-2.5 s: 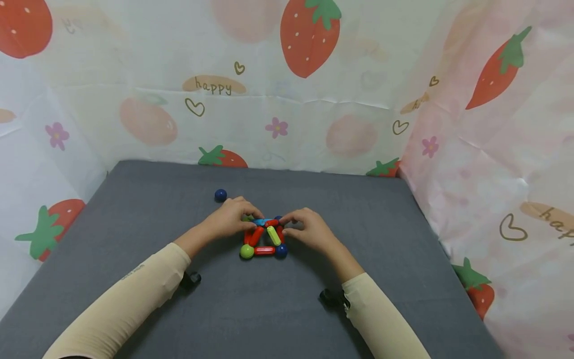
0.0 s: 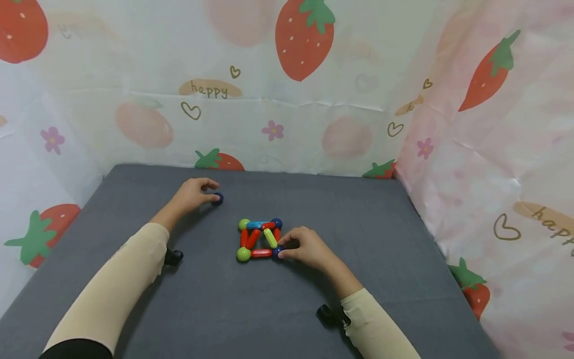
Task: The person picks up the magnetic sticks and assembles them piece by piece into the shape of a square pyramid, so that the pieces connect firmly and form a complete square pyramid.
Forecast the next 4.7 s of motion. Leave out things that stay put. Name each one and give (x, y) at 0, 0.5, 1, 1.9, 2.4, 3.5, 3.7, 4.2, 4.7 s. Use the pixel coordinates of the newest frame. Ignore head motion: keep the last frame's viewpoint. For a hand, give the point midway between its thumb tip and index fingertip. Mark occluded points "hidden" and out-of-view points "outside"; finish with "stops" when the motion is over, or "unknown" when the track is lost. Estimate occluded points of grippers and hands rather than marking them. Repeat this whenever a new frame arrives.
dark blue magnetic ball: (217, 198) (217, 198) (217, 197) (231, 195) (250, 207) (261, 224) stops
left hand: (221, 190) (221, 195) (222, 195) (234, 195) (251, 206) (263, 222) stops

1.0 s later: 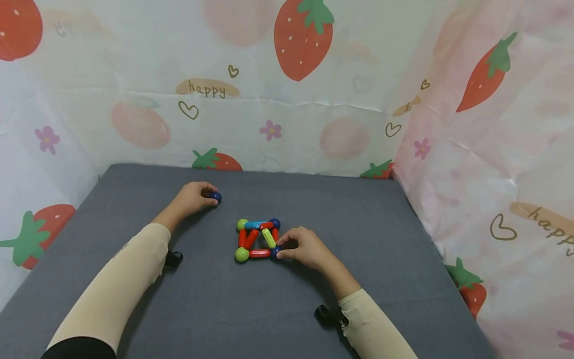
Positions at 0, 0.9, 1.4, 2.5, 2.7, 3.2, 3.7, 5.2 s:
dark blue magnetic ball: (215, 197) (229, 195) (249, 207) (259, 224) stops
left hand: (219, 195) (232, 195) (249, 207) (261, 222) (261, 222) (261, 222) (261, 222) (242, 224)

